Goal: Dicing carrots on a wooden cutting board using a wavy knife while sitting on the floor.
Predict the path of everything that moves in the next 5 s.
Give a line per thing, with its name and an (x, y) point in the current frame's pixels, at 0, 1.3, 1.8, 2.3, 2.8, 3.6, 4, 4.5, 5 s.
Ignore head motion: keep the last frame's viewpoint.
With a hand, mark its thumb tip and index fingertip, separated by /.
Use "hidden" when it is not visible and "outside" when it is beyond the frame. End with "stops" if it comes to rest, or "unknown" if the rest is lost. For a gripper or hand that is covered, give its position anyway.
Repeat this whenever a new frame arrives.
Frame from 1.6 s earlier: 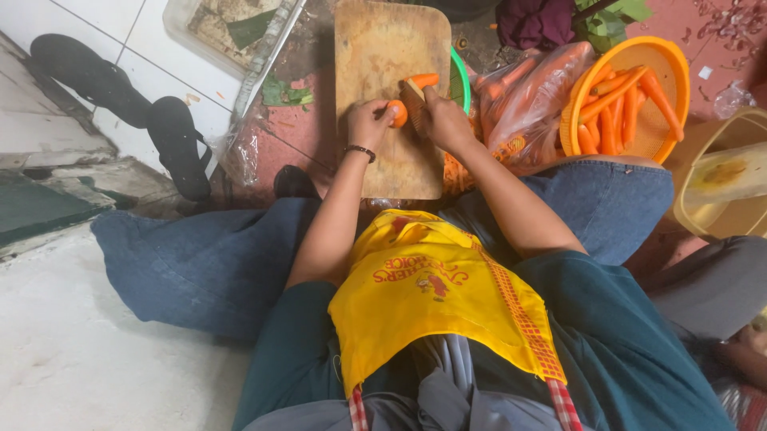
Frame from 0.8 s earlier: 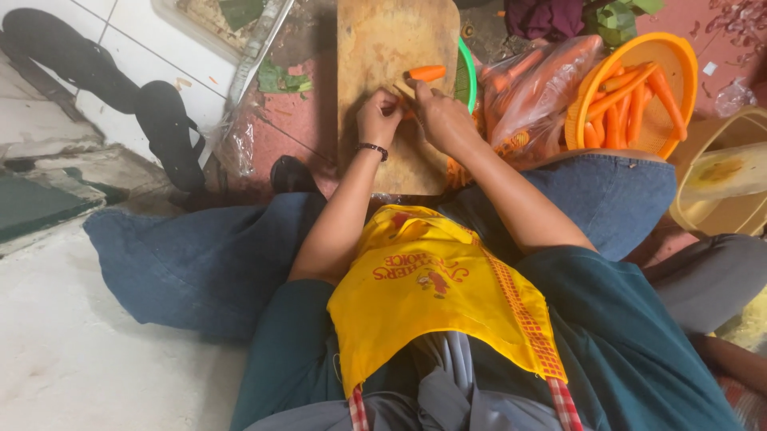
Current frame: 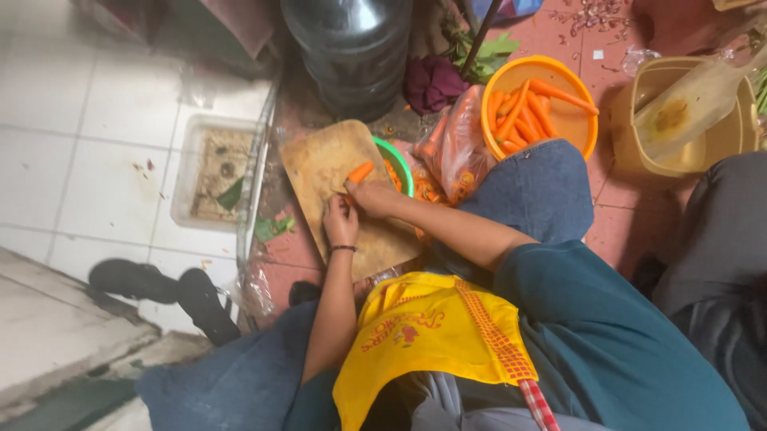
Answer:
left hand: (353, 205)/(346, 197) (350, 204)/(343, 195) (349, 209)/(343, 203) (345, 202)/(341, 197) (351, 206)/(344, 197) (337, 201)/(332, 198) (332, 205)/(328, 194) (350, 210)/(336, 197) (348, 205)/(337, 197)
right hand: (356, 199)/(355, 188) (352, 204)/(351, 190) (350, 213)/(343, 187) (355, 210)/(354, 197) (356, 208)/(357, 195) (343, 208)/(345, 193) (361, 209)/(356, 195) (355, 201)/(361, 189) (351, 196)/(356, 186)

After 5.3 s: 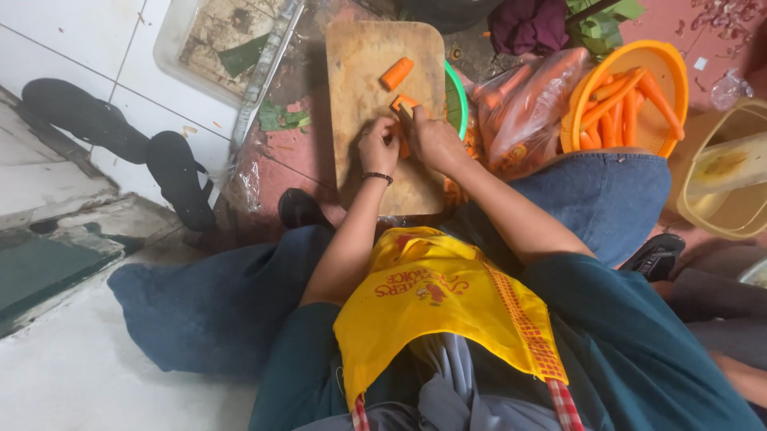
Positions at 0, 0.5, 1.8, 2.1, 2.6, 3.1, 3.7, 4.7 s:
wavy knife with wooden handle: (405, 117) (401, 124) (430, 119) (430, 119) (430, 119) (430, 119) (430, 119) (419, 113)
thick carrot chunk: (400, 141) (395, 135) (391, 130) (394, 129) (396, 128) (391, 125) stops
left hand: (397, 135)/(393, 122) (400, 136)/(393, 123) (393, 131)/(388, 113) (395, 133)/(389, 114) (400, 129)/(392, 113) (396, 128)/(388, 112) (394, 125)/(386, 110) (370, 116)/(357, 96)
right hand: (417, 132)/(422, 119) (406, 145)/(415, 123) (493, 73)/(489, 68) (482, 100)/(485, 94) (476, 120)/(474, 121) (746, 51)/(746, 29) (465, 116)/(468, 106) (436, 129)/(441, 111)

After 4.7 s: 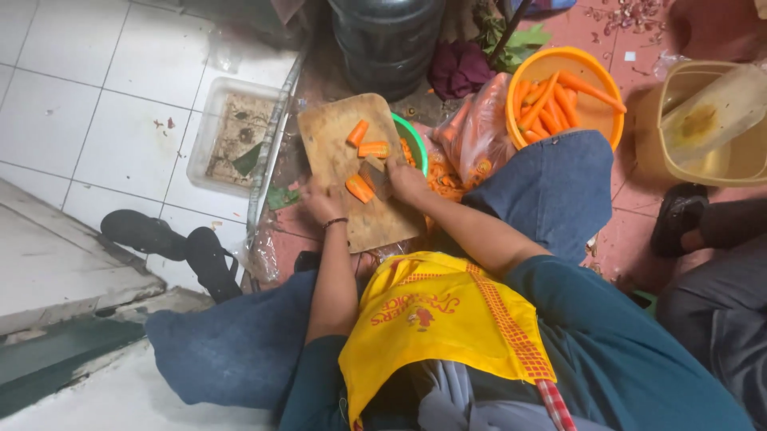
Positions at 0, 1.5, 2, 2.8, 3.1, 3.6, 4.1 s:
wavy knife with wooden handle: (376, 174) (380, 156) (382, 156) (381, 157) (387, 164) (373, 169) (376, 174)
thick carrot chunk: (357, 190) (364, 197) (364, 196) (365, 194) (372, 186) stops
left hand: (340, 187)/(325, 174) (369, 198)/(358, 185) (369, 198)/(358, 184) (368, 195)/(357, 181) (374, 189)/(364, 175) (377, 189)/(369, 176) (380, 188)/(371, 177)
right hand: (395, 182)/(393, 167) (383, 165)/(389, 157) (384, 164)/(390, 155) (382, 163)/(391, 157) (393, 170)/(395, 160) (378, 172)/(382, 163) (382, 178)/(384, 169)

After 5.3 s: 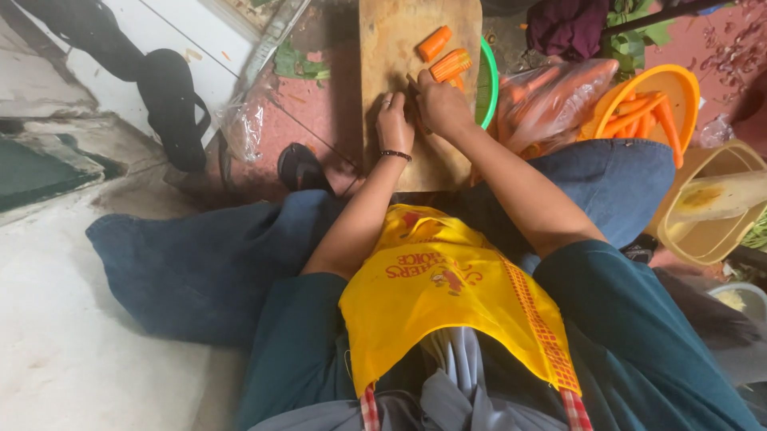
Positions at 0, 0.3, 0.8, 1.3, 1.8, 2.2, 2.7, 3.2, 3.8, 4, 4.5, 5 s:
wavy knife with wooden handle: (416, 98) (412, 101) (462, 120) (454, 123) (436, 107) (442, 99) (440, 107) (441, 109) (443, 107) (438, 109) (441, 107) (437, 113)
thick carrot chunk: hidden hidden (423, 108) (423, 126) (410, 112) (410, 113) (414, 112) (418, 114) (417, 111) (417, 111) (428, 120) (428, 127)
left hand: (404, 111)/(403, 99) (400, 106)/(404, 99) (436, 123)/(411, 95) (416, 134)/(423, 115) (406, 125)/(405, 115) (406, 129)/(408, 122) (408, 131)/(407, 127) (418, 134)/(415, 127) (414, 128)/(412, 121) (416, 125)/(413, 115) (423, 136)/(424, 121) (424, 137)/(429, 115)
right hand: (421, 98)/(428, 86) (422, 105)/(425, 91) (463, 121)/(478, 104) (454, 125)/(465, 124) (443, 121)/(446, 113) (445, 107)/(451, 107) (445, 112)/(453, 107) (440, 116)/(453, 111) (444, 121)/(453, 113) (442, 127)/(449, 111) (449, 122)/(454, 114) (451, 132)/(451, 119)

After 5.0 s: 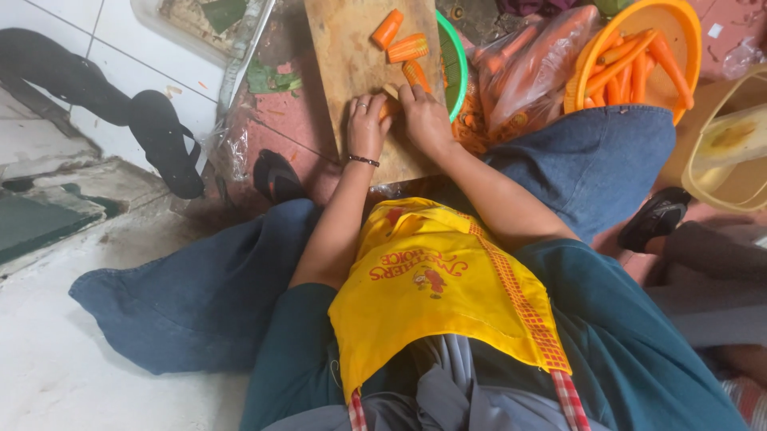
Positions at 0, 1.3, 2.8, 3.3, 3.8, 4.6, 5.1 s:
wavy knife with wooden handle: (393, 93) (405, 86) (392, 94) (388, 101) (382, 103) (377, 97) (444, 62)
left hand: (387, 119)/(386, 97) (395, 125)/(386, 98) (390, 121)/(384, 102) (384, 123)/(383, 102) (381, 120)/(381, 104) (375, 115)/(373, 105) (406, 95)/(405, 69)
right hand: (412, 109)/(408, 97) (415, 98)/(416, 89) (405, 104)/(402, 91) (401, 107)/(400, 93) (400, 107)/(396, 94) (390, 108)/(389, 95) (441, 72)/(451, 54)

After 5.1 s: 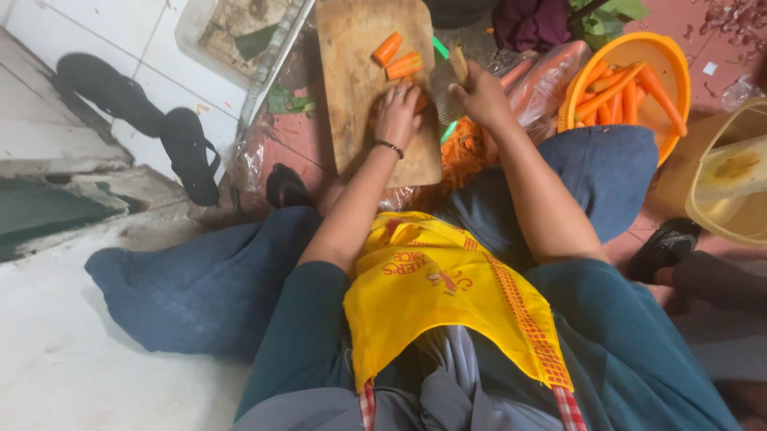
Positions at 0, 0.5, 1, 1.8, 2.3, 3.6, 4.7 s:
wavy knife with wooden handle: (451, 84) (397, 112) (407, 96) (392, 110) (385, 103) (405, 97) (392, 95)
ridged carrot slab: (418, 101) (359, 55) (388, 119) (380, 119) hidden (394, 121) (389, 118)
left hand: (416, 114)/(415, 91) (360, 62)/(348, 36) (387, 118)/(379, 104) (386, 119)/(382, 109) (384, 121)/(382, 111) (394, 129)/(398, 110) (385, 120)/(392, 106)
right hand: (448, 92)/(457, 77) (407, 119)/(410, 100) (412, 106)/(418, 95) (398, 116)/(403, 106) (393, 118)/(398, 106) (413, 111)/(416, 100) (406, 107)/(406, 94)

